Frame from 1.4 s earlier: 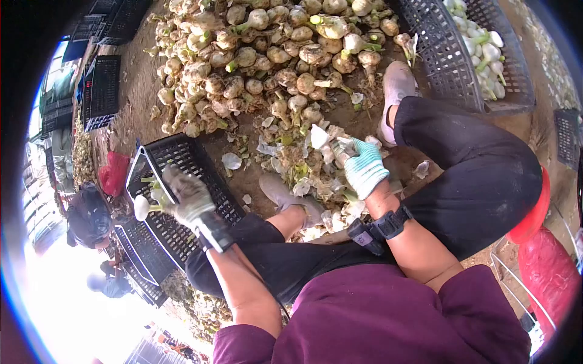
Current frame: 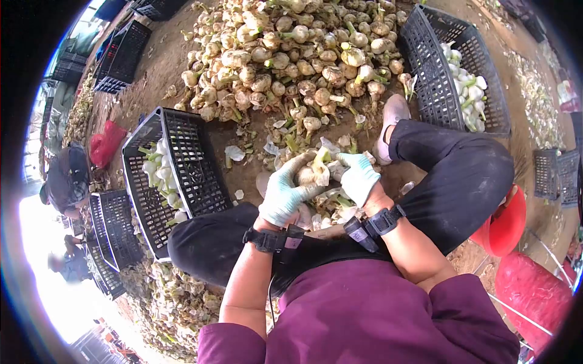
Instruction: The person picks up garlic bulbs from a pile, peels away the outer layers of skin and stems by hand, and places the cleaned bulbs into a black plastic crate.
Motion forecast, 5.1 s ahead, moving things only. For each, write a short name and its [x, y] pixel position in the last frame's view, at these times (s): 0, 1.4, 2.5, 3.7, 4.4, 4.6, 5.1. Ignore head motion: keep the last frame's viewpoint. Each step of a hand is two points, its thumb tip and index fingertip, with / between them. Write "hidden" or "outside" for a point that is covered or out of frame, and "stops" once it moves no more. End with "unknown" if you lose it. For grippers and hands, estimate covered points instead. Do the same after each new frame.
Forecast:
garlic bulb: [310, 175] [295, 165] [295, 167] [183, 162] hidden hidden hidden
garlic bulb: [312, 124] [312, 124] [312, 124] [312, 124] [306, 127] [305, 128] [312, 173]
left hand: [327, 186]/[315, 156] [291, 168]/[293, 149] [298, 163]/[295, 151] [178, 172]/[191, 150] [313, 135]/[321, 122] [314, 127]/[308, 118] [321, 178]/[304, 152]
right hand: [332, 172]/[334, 158] [326, 175]/[326, 164] [312, 179]/[318, 169] [321, 195]/[309, 177] [337, 155]/[332, 139] [332, 162]/[329, 154] [328, 159]/[328, 155]

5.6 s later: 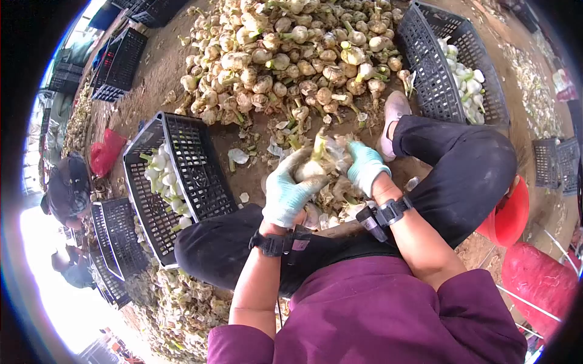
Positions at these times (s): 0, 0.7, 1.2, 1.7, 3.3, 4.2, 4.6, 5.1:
garlic bulb: [312, 171] [317, 177] [319, 181] [313, 168] [290, 170] [319, 140] [491, 88] hidden
left hand: [325, 179]/[310, 152] [330, 185]/[320, 161] [308, 173]/[323, 163] [294, 153]/[319, 159] [271, 152]/[282, 154] [298, 119]/[315, 124] [378, 113]/[377, 108] [347, 149]/[351, 151]
right hand: [348, 162]/[346, 143] [341, 171]/[334, 164] [340, 170]/[338, 156] [342, 173]/[333, 162] [332, 161]/[326, 142] [338, 175]/[334, 164] [410, 132]/[403, 125] [391, 129]/[392, 117]

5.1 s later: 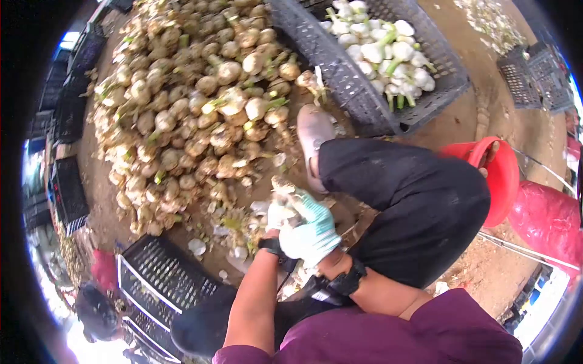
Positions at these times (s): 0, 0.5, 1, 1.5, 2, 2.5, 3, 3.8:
garlic bulb: hidden [239, 272] [234, 293] [241, 290] stops
left hand: [280, 201]/[285, 200] [236, 271]/[243, 260] [243, 299]/[230, 282] [255, 293]/[235, 281] [255, 292]/[233, 284] [254, 292]/[237, 284] [253, 302]/[234, 284] [247, 302]/[235, 283]
right hand: [288, 218]/[285, 199] [244, 273]/[240, 263] [252, 293]/[241, 277] [252, 291]/[240, 281] [249, 288]/[246, 274] [253, 286]/[250, 283] [257, 283]/[253, 276] [247, 283]/[246, 273]

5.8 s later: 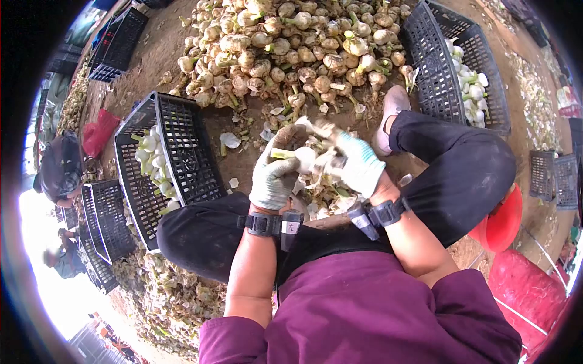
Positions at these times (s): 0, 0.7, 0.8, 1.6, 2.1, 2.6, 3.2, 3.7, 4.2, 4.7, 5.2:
garlic bulb: [303, 159] [305, 149] [307, 141] [317, 141] [327, 128] [328, 128] hidden hidden hidden hidden hidden
garlic bulb: [296, 100] [296, 100] [296, 100] [296, 100] [296, 100] [296, 100] [299, 98] [326, 128] [315, 157] [309, 164] [307, 165]
left hand: [295, 161]/[296, 129] [293, 154]/[292, 132] [297, 146]/[294, 123] [301, 143]/[304, 121] [326, 126]/[317, 103] [318, 113]/[321, 107] [305, 106]/[296, 94] [328, 132]/[319, 124] [326, 169]/[314, 145] [314, 174]/[310, 145] [298, 168]/[309, 148]
right hand: [327, 150]/[320, 136] [344, 140]/[338, 131] [334, 144]/[332, 127] [335, 132]/[332, 124] [345, 125]/[342, 120] [335, 128]/[331, 120] [371, 110]/[367, 108] [340, 125]/[345, 117] [321, 147]/[329, 141] [320, 160]/[318, 152] [329, 159]/[328, 148]

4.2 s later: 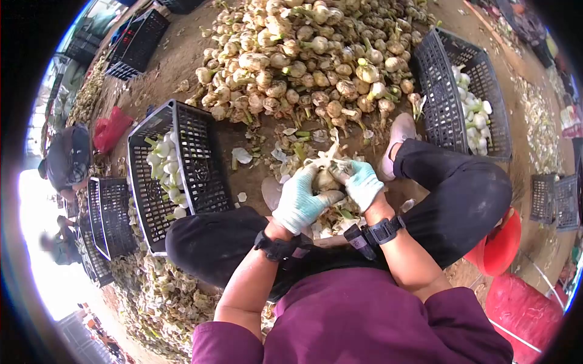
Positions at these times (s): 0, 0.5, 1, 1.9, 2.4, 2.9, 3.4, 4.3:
garlic bulb: [324, 180] [318, 186] [315, 187] [310, 174] [317, 175] [322, 173] [322, 159] hidden
left hand: [334, 192]/[324, 168] [323, 196]/[321, 168] [309, 189]/[320, 171] [295, 162]/[326, 165] [301, 182]/[309, 161] [311, 181]/[315, 153] [309, 146]/[317, 143] [341, 127]/[339, 113]
right hand: [331, 171]/[338, 166] [328, 183]/[327, 175] [338, 182]/[337, 172] [338, 173]/[332, 166] [358, 166]/[361, 151] [335, 179]/[341, 163] [346, 159]/[348, 139] [370, 139]/[368, 134]

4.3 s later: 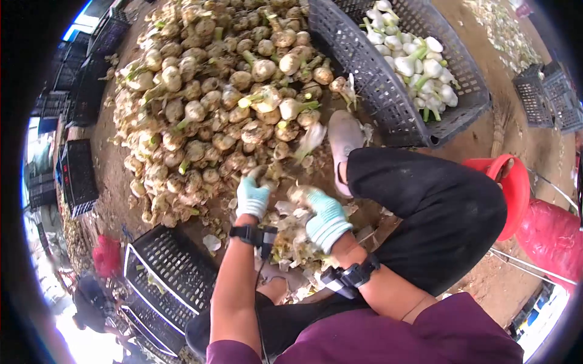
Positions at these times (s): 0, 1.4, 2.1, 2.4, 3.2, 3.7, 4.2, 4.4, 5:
garlic bulb: [265, 180] [239, 288] [240, 303] [245, 300] [154, 334] hidden hidden hidden hidden
garlic bulb: hidden hidden hidden hidden hidden [238, 166] [268, 234] [269, 267] [253, 287]
left hand: [270, 185]/[261, 168] [226, 288]/[237, 273] [211, 299]/[228, 294] [217, 297]/[232, 283] [158, 323]/[150, 304] [242, 175]/[224, 160] [275, 241]/[258, 219] [284, 278]/[264, 254] [243, 299]/[250, 274]
right hand: [295, 208]/[293, 196] [262, 298]/[256, 283] [271, 284]/[260, 259] [256, 299]/[257, 285] [267, 275]/[264, 266] [268, 253]/[266, 252] [276, 229]/[273, 222] [274, 257]/[270, 250] [267, 286]/[268, 278]

